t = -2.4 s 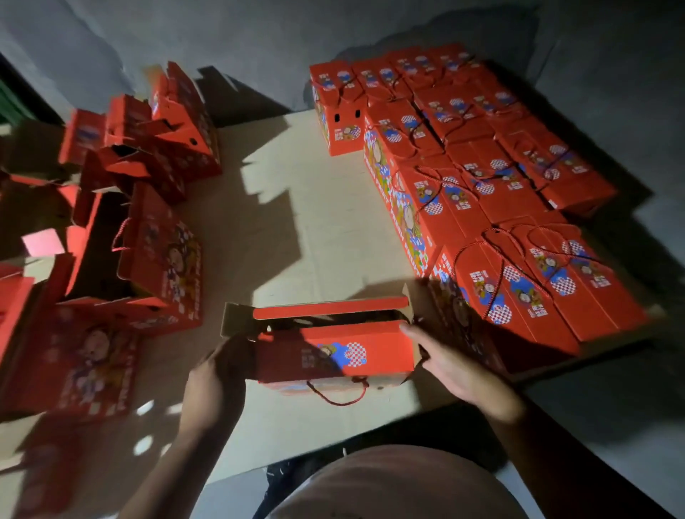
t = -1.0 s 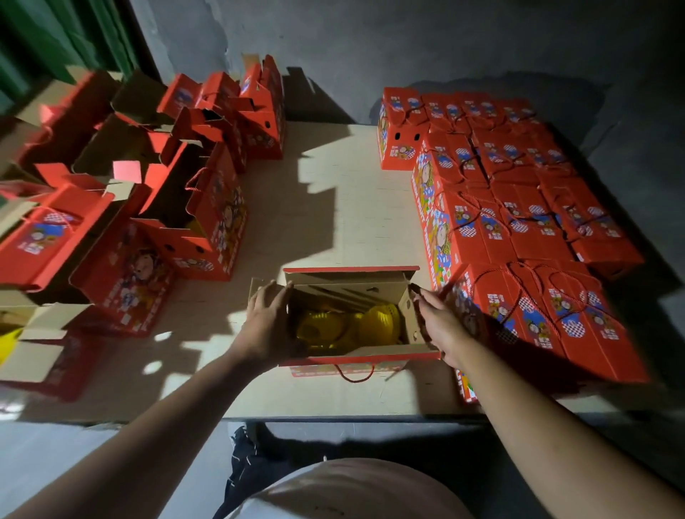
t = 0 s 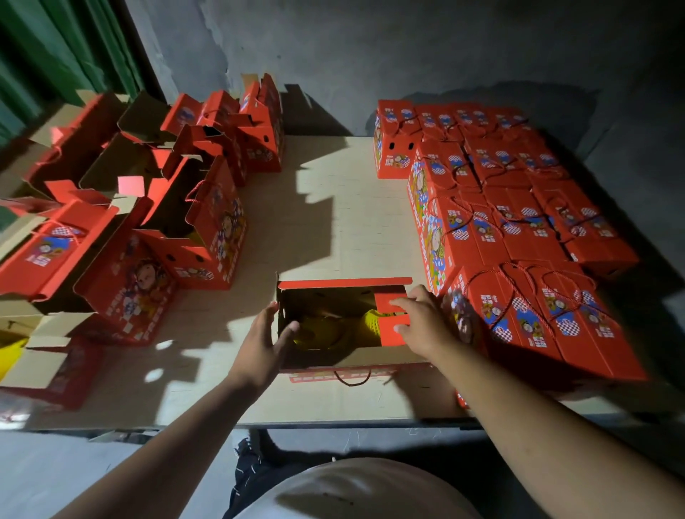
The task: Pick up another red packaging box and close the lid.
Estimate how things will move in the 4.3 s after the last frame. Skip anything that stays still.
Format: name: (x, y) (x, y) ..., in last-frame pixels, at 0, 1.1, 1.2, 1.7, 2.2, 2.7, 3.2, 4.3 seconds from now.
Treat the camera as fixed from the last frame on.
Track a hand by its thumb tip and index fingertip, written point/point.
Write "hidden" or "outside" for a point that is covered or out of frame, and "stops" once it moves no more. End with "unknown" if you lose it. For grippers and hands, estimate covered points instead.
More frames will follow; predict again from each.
left hand: (296, 322)/(285, 301) (267, 339)/(298, 310) (257, 345)/(295, 312) (286, 335)/(286, 306) (308, 367)/(302, 318) (302, 359)/(303, 321) (304, 337)/(305, 308) (298, 325)/(303, 294)
right hand: (398, 331)/(394, 305) (404, 323)/(391, 315) (422, 324)/(392, 309) (399, 337)/(397, 309) (386, 339)/(395, 312) (390, 352)/(394, 308) (390, 341)/(393, 309) (391, 316)/(392, 295)

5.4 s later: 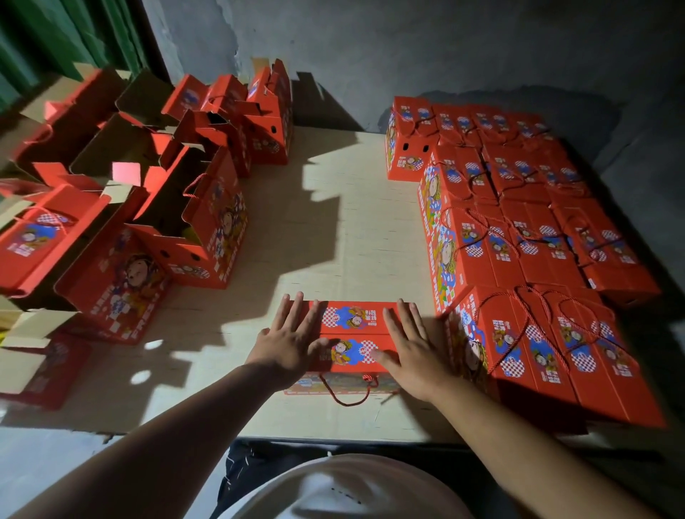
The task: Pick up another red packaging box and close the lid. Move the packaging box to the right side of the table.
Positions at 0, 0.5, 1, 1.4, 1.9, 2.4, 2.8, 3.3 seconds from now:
red fruit gift box with rope handles: (349, 345) (345, 341) (350, 345) (347, 341) (345, 335) (356, 326) (365, 339) (367, 329)
left hand: (327, 334)/(317, 296) (291, 360)/(258, 328) (285, 386)/(279, 360) (288, 402)/(283, 386) (308, 394)/(299, 371) (354, 387)/(348, 334) (343, 398)/(338, 323) (343, 393)/(352, 349)
right hand: (374, 351)/(388, 306) (359, 383)/(372, 324) (335, 302)/(349, 296) (357, 297)/(332, 270) (347, 279)/(328, 256) (354, 250)/(353, 242) (356, 280)/(354, 269) (350, 406)/(354, 370)

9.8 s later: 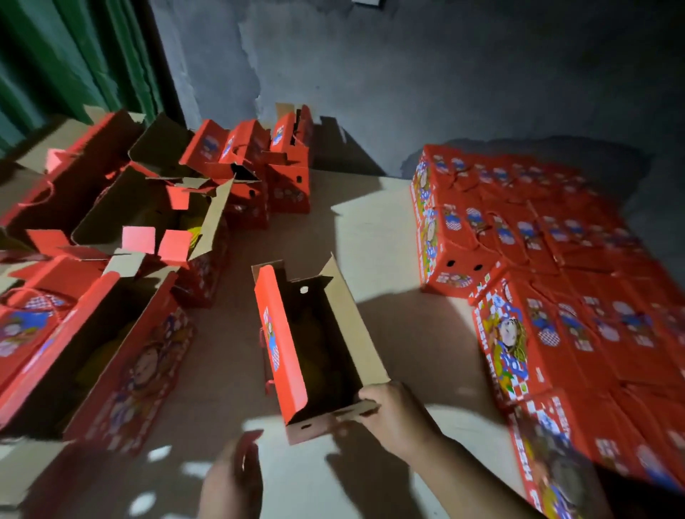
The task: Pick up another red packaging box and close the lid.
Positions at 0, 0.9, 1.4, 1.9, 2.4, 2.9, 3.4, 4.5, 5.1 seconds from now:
red fruit gift box with rope handles: (316, 348) (398, 450) (398, 458) (401, 475) (393, 470) (396, 473) (392, 465) stops
left hand: (250, 440)/(256, 422) outside outside (315, 490)/(320, 497) (317, 511)/(333, 501) (331, 464)/(342, 452) (319, 400)/(299, 440) (319, 422)/(307, 433) (341, 484)/(331, 445)
right hand: (357, 417)/(372, 419) (503, 474)/(480, 442) (477, 473)/(481, 408) (459, 474)/(468, 426) (452, 480)/(452, 439) (466, 484)/(457, 440) (481, 490)/(455, 441) (485, 473)/(457, 436) (457, 510)/(463, 445)

